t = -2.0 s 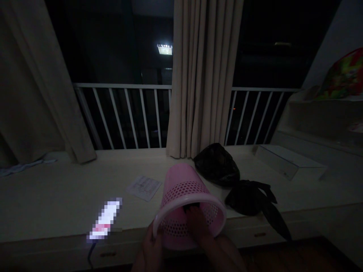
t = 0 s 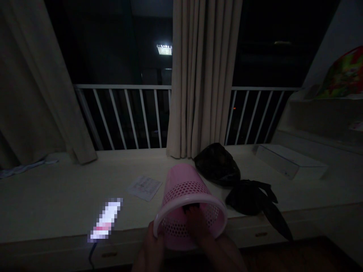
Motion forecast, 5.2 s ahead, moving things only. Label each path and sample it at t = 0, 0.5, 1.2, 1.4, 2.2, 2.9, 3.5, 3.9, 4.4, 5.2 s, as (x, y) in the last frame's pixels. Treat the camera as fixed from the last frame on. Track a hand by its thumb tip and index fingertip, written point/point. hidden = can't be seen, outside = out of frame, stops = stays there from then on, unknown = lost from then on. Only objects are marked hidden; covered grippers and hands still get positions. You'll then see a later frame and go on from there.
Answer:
right hand: (202, 229)/(194, 222) (209, 233)/(204, 227) (211, 235)/(207, 222) (213, 237)/(209, 222) (213, 236)/(208, 220) (209, 233)/(206, 221) (186, 218)/(185, 211) (211, 231)/(208, 217) (212, 230)/(209, 217) (214, 236)/(210, 222)

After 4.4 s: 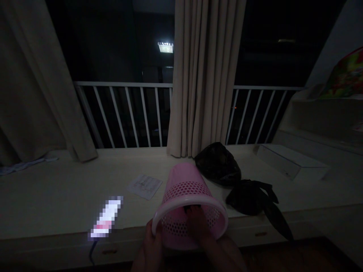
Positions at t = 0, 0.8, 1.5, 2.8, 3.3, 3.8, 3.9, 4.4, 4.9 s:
right hand: (212, 229)/(208, 216) (214, 235)/(210, 221) (211, 232)/(206, 220) (185, 219)/(185, 211) (209, 228)/(207, 216) (212, 232)/(208, 218) (212, 232)/(209, 218) (213, 232)/(208, 218) (211, 222)/(205, 212)

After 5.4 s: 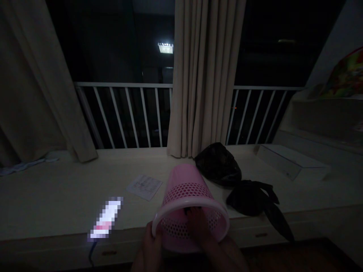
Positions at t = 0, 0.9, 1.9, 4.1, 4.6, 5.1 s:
right hand: (208, 228)/(208, 218) (208, 226)/(207, 218) (209, 229)/(206, 223) (211, 232)/(207, 220) (210, 236)/(206, 219) (211, 235)/(209, 220)

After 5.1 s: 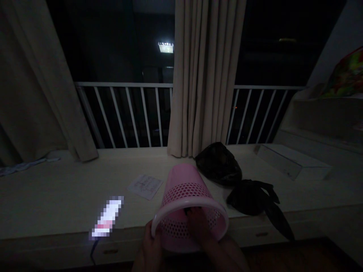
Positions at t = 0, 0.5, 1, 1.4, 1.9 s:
right hand: (211, 235)/(209, 219) (215, 231)/(209, 214) (209, 233)/(206, 213) (184, 220)/(184, 214) (186, 220)/(186, 211)

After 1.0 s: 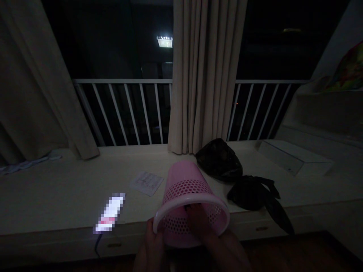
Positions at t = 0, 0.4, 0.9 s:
right hand: (210, 227)/(207, 208) (185, 215)/(186, 209) (187, 215)/(187, 206)

